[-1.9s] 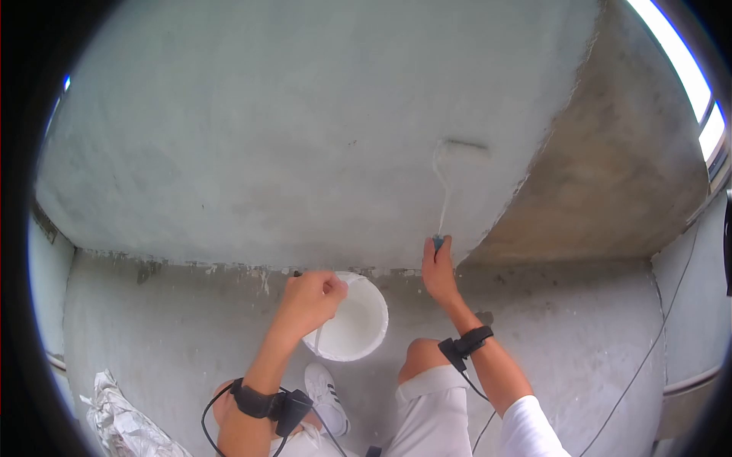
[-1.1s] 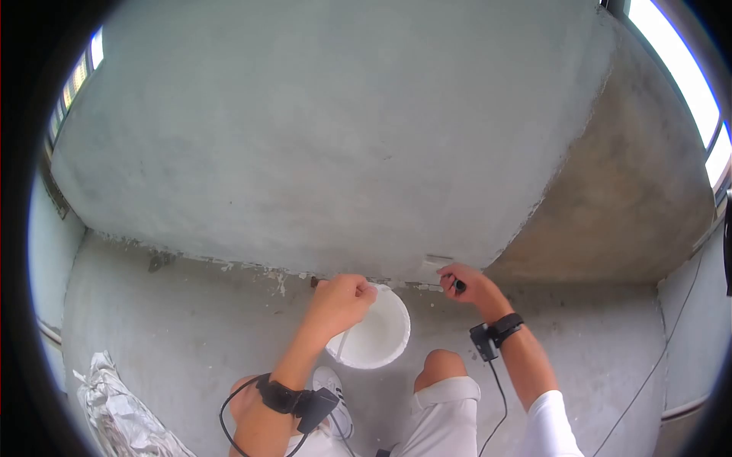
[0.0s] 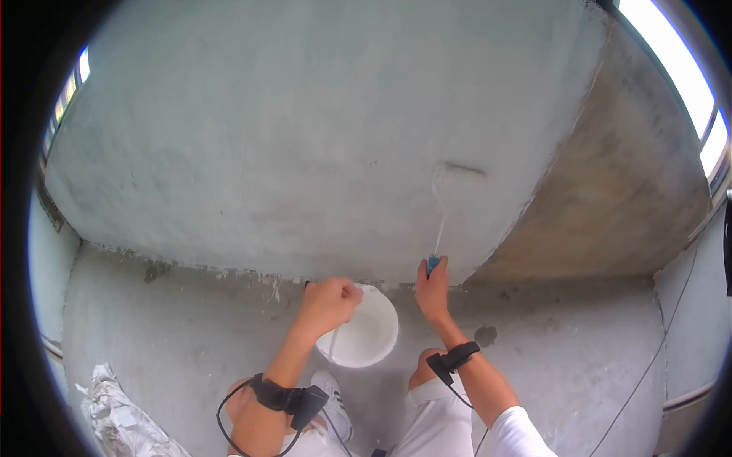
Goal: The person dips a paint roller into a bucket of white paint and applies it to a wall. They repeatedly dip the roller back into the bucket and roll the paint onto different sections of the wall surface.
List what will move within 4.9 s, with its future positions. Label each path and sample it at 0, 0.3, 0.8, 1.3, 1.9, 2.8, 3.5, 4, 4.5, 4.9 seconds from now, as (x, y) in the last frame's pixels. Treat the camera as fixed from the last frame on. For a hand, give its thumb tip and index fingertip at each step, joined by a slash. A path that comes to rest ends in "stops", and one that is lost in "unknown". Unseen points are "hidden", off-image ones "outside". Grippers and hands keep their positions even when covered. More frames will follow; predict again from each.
white plastic paint bucket: (359, 327) (356, 318) (358, 321) (357, 319) (345, 310) (301, 309) (230, 320) (291, 321) (290, 329) (265, 350)
small paint roller with blue handle: (444, 214) (419, 280) (429, 310) (427, 221) (447, 219) (542, 411) (437, 309) (466, 306) (412, 279) (387, 279)
left hand: (360, 295)/(354, 300) (353, 295)/(348, 299) (355, 289)/(349, 292) (350, 288)/(345, 292) (343, 276)/(342, 283) (325, 316)/(333, 324) (237, 323)/(246, 331) (286, 329)/(295, 334) (295, 338)/(303, 343) (274, 354)/(283, 359)
right hand: (425, 261)/(434, 264) (413, 320)/(418, 322) (433, 328)/(432, 338) (429, 280)/(431, 281) (455, 276)/(456, 276) outside (459, 345)/(467, 343) (477, 319)/(486, 321) (422, 278)/(426, 285) (398, 277)/(400, 283)

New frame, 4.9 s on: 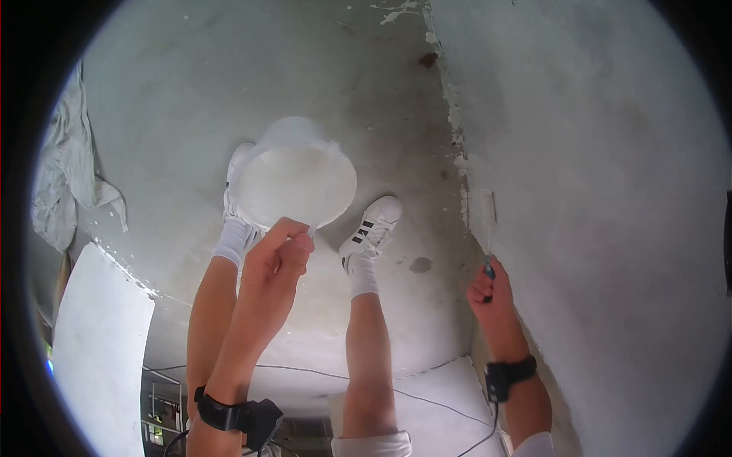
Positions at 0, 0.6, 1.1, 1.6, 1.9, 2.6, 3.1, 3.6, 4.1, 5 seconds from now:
white plastic paint bucket: (294, 179) (277, 194) (246, 182) (229, 174) (210, 182) (173, 161) (156, 120) hidden hidden hidden
small paint roller with blue handle: (488, 240) (474, 197) (450, 157) (457, 154) (488, 169) (516, 151) (453, 81) (444, 46) hidden hidden
left hand: (308, 237)/(311, 247) (291, 261)/(296, 268) (259, 243)/(266, 251) (241, 234)/(252, 251) (230, 233)/(243, 249) (191, 210)/(205, 227) (167, 162)/(179, 176) unknown
right hand: (492, 257)/(487, 270) (473, 225)/(476, 238) (451, 177)/(451, 189) (458, 170)/(460, 184) (507, 198)/(511, 218) (545, 190)/(546, 220) (462, 97)/(466, 109) (447, 61)/(448, 74) unknown

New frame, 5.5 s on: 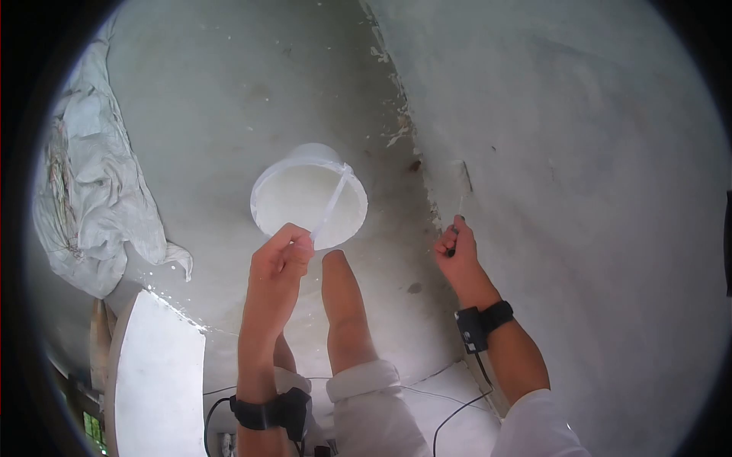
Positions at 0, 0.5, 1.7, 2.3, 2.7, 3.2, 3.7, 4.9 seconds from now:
white plastic paint bucket: (309, 199) (319, 190) (109, 258) (186, 72) (239, 35) (223, 40) (210, 36) (214, 55)
small paint roller with blue handle: (461, 205) (494, 243) (483, 311) (386, 48) (387, 33) (384, 28) (339, 39) (222, 82)
left hand: (306, 236)/(311, 251) (318, 233)/(322, 248) (142, 321)/(158, 311) (190, 95)/(195, 107) (251, 49)/(250, 59) (235, 52)/(231, 59) (215, 56)/(217, 52) (213, 68)/(215, 69)
right hand: (455, 214)/(452, 226) (494, 261)/(489, 275) (507, 362)/(480, 386) (404, 72)/(399, 80) (392, 46)/(384, 51) (392, 39)/(381, 44) (353, 53)/(344, 70) (222, 93)/(217, 109)

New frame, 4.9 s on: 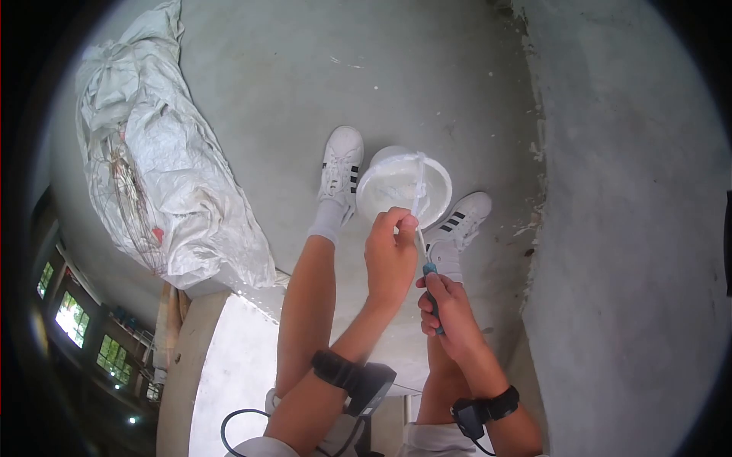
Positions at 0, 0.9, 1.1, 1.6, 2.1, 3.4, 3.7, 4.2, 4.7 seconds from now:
white plastic paint bucket: (404, 189) (419, 184) (413, 177) (420, 158) (423, 162) (418, 164) (394, 167) (435, 164) (392, 174)
small paint roller with blue handle: (422, 246) (482, 250) (492, 241) (594, 252) (565, 203) (606, 227) (549, 164) (659, 327) (570, 208)
left hand: (410, 221)/(410, 218) (409, 212)/(410, 213) (409, 209)/(407, 208) (407, 191)/(407, 192) (416, 201)/(415, 207) (405, 210)/(406, 211) (395, 211)/(395, 212) (413, 196)/(414, 199) (390, 214)/(389, 213)
right hand: (430, 276)/(421, 288) (493, 284)/(473, 292) (509, 276)/(488, 284) (588, 278)/(579, 289) (566, 217)/(562, 228) (600, 252)/(601, 270) (540, 169)/(544, 180) (654, 382)/(647, 403) (572, 217)/(566, 226)

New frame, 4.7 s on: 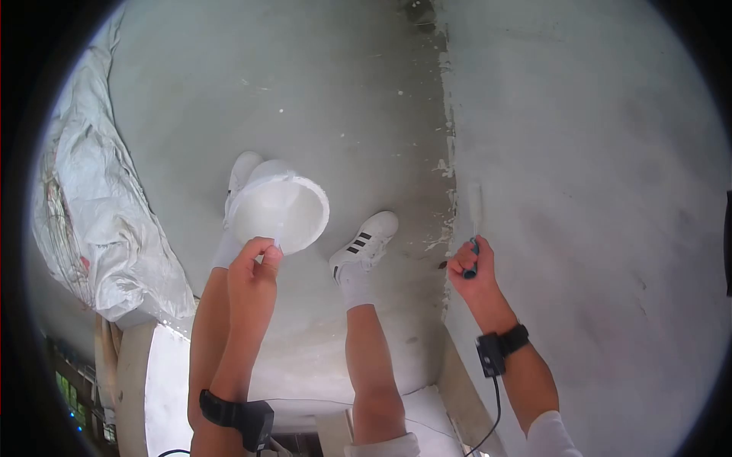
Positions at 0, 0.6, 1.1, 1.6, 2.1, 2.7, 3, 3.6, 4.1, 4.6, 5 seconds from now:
white plastic paint bucket: (278, 209) (304, 194) (290, 207) (305, 201) (338, 218) (379, 274) (394, 307) (428, 307) (427, 345) (424, 349) (430, 350)
small paint roller with blue handle: (476, 226) (534, 322) (459, 239) (491, 283) (476, 270) (442, 305) (442, 289) (446, 262) (447, 262) (476, 297) (444, 268)
left hand: (276, 252)/(277, 250) (286, 243)/(288, 240) (273, 251)/(273, 254) (280, 249)/(282, 250) (324, 253)/(326, 255) (361, 290)/(358, 292) (386, 313)/(378, 314) (432, 315)/(421, 312) (434, 353)/(426, 350) (434, 353)/(425, 352) (438, 362)/(427, 351)
right hand: (478, 234)/(472, 245) (541, 355)/(536, 372) (459, 247)/(454, 251) (486, 302)/(487, 317) (462, 288)/(462, 300) (429, 318)/(412, 318) (423, 303)/(409, 304) (421, 272)/(404, 268) (422, 270)/(406, 260) (448, 298)/(436, 290) (421, 276)/(407, 267)

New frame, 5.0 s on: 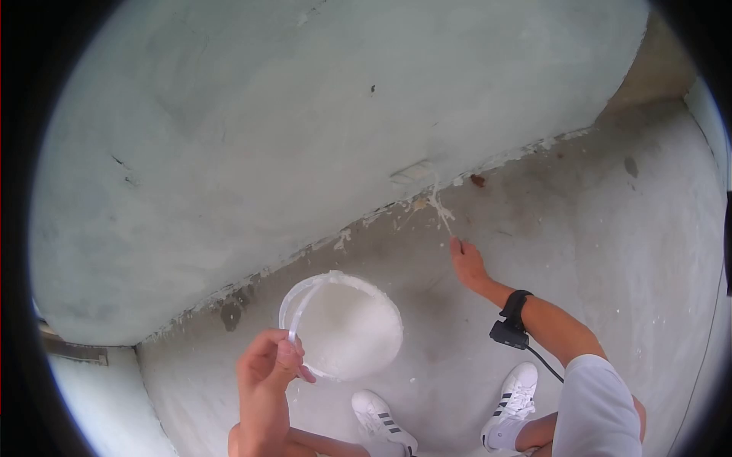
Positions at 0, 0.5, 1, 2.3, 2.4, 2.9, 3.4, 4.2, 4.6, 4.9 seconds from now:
white plastic paint bucket: (341, 326) (355, 322) (342, 343) (352, 334) (358, 344) (354, 333) (360, 335) (385, 341) (400, 335) (404, 325)
small paint roller with blue handle: (438, 206) (438, 213) (439, 212) (463, 203) (464, 206) (487, 194) (502, 188) (536, 174) (546, 174) (529, 176)
left hand: (288, 341)/(303, 348) (300, 345)/(314, 359) (315, 357)/(326, 369) (306, 373)/(315, 390) (310, 380)/(319, 397) (308, 368)/(315, 387) (310, 364)/(314, 384) (337, 376)/(339, 385) (361, 368)/(366, 376) (378, 351)/(385, 361)
right hand: (453, 238)/(455, 255) (449, 221)/(456, 241) (450, 223)/(459, 242) (475, 215)/(482, 233) (476, 221)/(483, 238) (500, 207)/(506, 225) (514, 202)/(521, 221) (546, 189)/(553, 206) (557, 187)/(561, 204) (540, 194)/(541, 211)

